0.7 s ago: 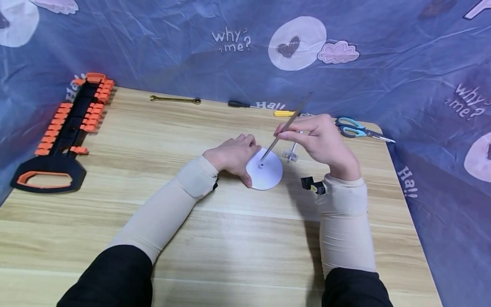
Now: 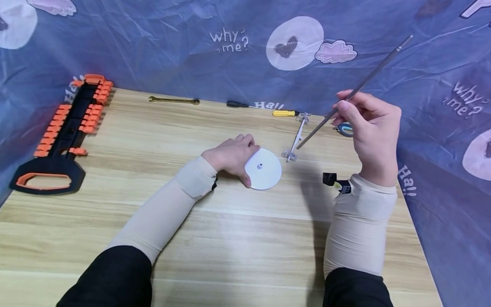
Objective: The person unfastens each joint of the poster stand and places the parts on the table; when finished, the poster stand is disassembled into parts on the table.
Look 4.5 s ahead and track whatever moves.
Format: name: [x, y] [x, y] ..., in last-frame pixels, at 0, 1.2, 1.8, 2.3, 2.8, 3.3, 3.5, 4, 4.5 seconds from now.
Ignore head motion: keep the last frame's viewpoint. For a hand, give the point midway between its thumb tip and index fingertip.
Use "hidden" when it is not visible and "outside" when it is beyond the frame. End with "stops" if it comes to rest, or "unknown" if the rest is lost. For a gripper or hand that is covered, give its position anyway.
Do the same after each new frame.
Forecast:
long thin metal rod: [354, 92] [323, 129] [315, 150] [311, 151] stops
right hand: [345, 99] [333, 111] [322, 131] stops

